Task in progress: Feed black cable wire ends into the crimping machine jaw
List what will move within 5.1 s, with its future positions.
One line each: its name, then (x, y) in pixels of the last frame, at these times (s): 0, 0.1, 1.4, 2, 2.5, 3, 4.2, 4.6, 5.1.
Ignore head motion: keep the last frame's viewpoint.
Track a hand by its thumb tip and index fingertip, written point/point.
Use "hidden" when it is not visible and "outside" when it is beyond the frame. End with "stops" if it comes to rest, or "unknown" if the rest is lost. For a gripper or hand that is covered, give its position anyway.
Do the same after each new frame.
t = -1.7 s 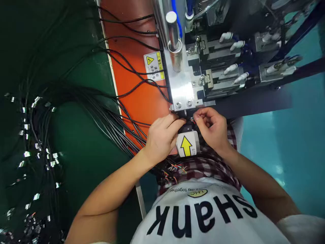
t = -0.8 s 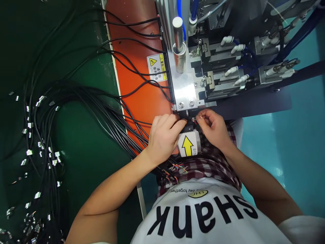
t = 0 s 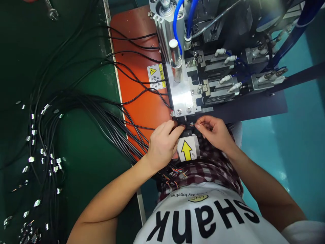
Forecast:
single black cable: (145, 127) (145, 128) (145, 129) (138, 136) hidden hidden hidden hidden hidden
loose black cable bundle: (79, 100) (79, 100) (79, 100) (79, 100) (79, 100) (79, 100) (61, 119) (62, 111) (37, 121)
left hand: (178, 133)/(184, 128) (178, 133)/(185, 128) (178, 135)/(185, 129) (181, 142)/(184, 134) outside outside unknown
right hand: (195, 126)/(197, 128) (197, 124)/(198, 126) (199, 122)/(198, 125) (196, 136)/(197, 134) unknown

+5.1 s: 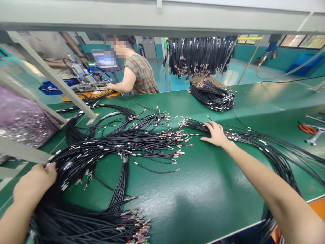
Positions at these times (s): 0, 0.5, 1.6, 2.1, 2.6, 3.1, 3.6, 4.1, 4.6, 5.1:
slim black cable bundle: (33, 153) (38, 156) (180, 23) hidden (198, 132) (202, 107) (218, 106) (229, 122) (256, 129) (223, 136)
clear plastic wrap strip: hidden hidden (217, 110) (217, 110) (217, 110) (217, 110) (217, 110) (238, 125) (292, 141) (216, 131)
right hand: (203, 137)/(206, 125) (209, 135)/(211, 124) (234, 93)/(218, 110) unknown

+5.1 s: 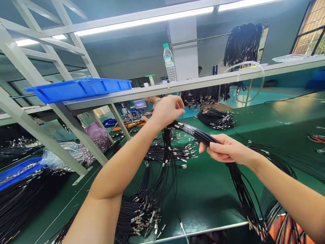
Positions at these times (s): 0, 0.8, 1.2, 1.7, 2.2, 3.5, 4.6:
slim black cable bundle: (188, 129) (190, 130) (194, 126) (193, 131) (191, 128) (188, 130) (186, 125)
clear plastic wrap strip: (187, 128) (189, 127) (191, 128) (187, 134) (187, 143) (184, 151) (169, 168)
left hand: (184, 112)/(184, 111) (201, 100)/(193, 104) (191, 142)/(190, 142) (184, 142)/(186, 139) (178, 115)/(178, 118) (184, 133)/(183, 135) (163, 158)/(169, 159)
right hand: (208, 145)/(201, 152) (209, 146)/(201, 153) (214, 140)/(206, 148) (215, 141)/(207, 148) (209, 143)/(203, 149) (205, 144)/(199, 150) (206, 139)/(200, 144)

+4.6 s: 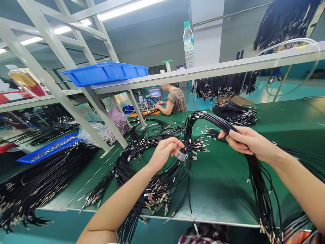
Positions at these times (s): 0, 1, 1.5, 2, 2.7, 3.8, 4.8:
loose black cable bundle: (302, 161) (302, 161) (302, 161) (302, 161) (302, 161) (302, 161) (290, 152)
slim black cable bundle: (206, 115) (203, 116) (197, 118) (197, 120) (244, 98) (231, 147) (227, 146)
clear plastic wrap strip: (181, 157) (177, 157) (154, 117) hidden hidden hidden hidden
left hand: (177, 146)/(183, 148) (179, 154)/(176, 152) (156, 110)/(145, 122) (112, 29)/(114, 31) (212, 164)/(213, 167) (202, 163)/(199, 158) (202, 164)/(200, 158)
right hand: (228, 132)/(220, 137) (225, 132)/(217, 136) (219, 134)/(212, 137) (215, 134)/(210, 139) (298, 117)/(257, 119) (236, 159)/(235, 160) (260, 144)/(260, 139)

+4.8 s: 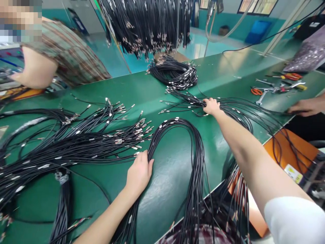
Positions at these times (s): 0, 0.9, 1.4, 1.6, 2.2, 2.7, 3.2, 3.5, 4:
slim black cable bundle: (175, 122) (178, 112) (181, 112) (184, 113) (181, 113) (172, 109) (175, 108) (168, 112) (150, 111)
thick black cable bundle: (25, 169) (25, 169) (25, 169) (25, 169) (25, 169) outside outside outside outside
left hand: (152, 159)/(148, 151) (152, 148)/(148, 142) (164, 166)/(159, 153) (168, 236)/(163, 242) outside (126, 156)/(123, 136) (149, 131)/(137, 118) (155, 151)/(153, 135) (140, 153)/(133, 141)
right hand: (204, 106)/(204, 100) (192, 134)/(197, 118) (201, 136)/(206, 131) (210, 145)/(208, 140) (197, 171)/(206, 148) (201, 158)/(203, 140) (201, 159)/(202, 141) (196, 165)/(194, 147) (173, 158)/(175, 143)

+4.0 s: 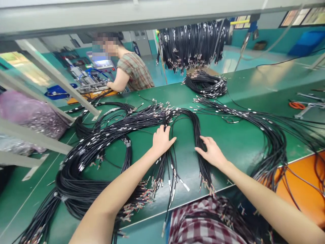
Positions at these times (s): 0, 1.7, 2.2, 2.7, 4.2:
left hand: (175, 138)/(171, 128) (204, 154)/(200, 152) unknown

